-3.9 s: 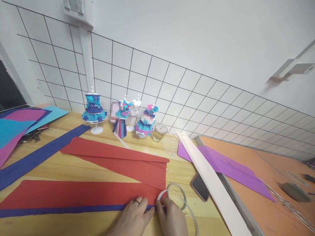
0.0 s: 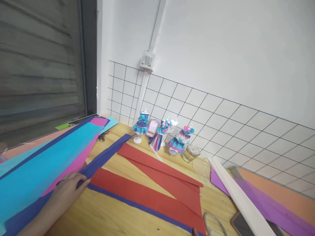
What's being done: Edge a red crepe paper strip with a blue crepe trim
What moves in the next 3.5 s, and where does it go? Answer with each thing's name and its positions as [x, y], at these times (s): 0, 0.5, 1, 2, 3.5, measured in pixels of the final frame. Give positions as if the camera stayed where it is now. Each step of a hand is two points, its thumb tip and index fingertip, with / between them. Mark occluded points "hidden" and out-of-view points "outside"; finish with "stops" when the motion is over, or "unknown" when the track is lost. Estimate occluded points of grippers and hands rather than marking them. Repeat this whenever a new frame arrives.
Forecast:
red crepe strip with blue trim: [143, 199] [141, 196] [121, 189] [111, 187] [128, 196]
left hand: [89, 179]/[86, 181] [87, 179]/[86, 182] [85, 184]/[89, 181] [87, 186]/[89, 185] [82, 186]/[85, 184]

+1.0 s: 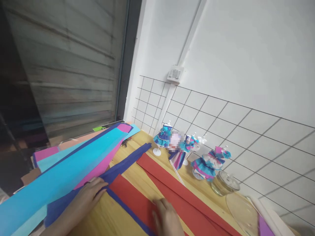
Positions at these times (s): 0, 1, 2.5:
red crepe strip with blue trim: [138, 206] [129, 199] [143, 217]
right hand: [155, 207]/[147, 199] [129, 211]/[129, 198] [140, 229]/[141, 214]

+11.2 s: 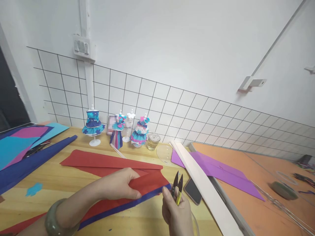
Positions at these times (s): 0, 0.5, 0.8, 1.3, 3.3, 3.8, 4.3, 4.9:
red crepe strip with blue trim: [101, 210] [108, 209] [105, 207] [104, 205] [138, 183] [78, 179] [76, 185] [92, 185]
yellow-handled thread snips: [177, 188] [179, 183] [172, 184] [171, 189] [167, 119] [72, 104] [85, 141] [123, 182]
left hand: [138, 195]/[134, 196] [136, 197]/[134, 194] [133, 193]/[130, 191] [132, 189]/[132, 184] unknown
right hand: [164, 186]/[168, 199] [168, 179]/[170, 189] [161, 181]/[163, 191] [161, 187]/[159, 193] [156, 122]/[164, 129] [56, 111]/[68, 114] [78, 148]/[86, 151] [112, 193]/[120, 192]

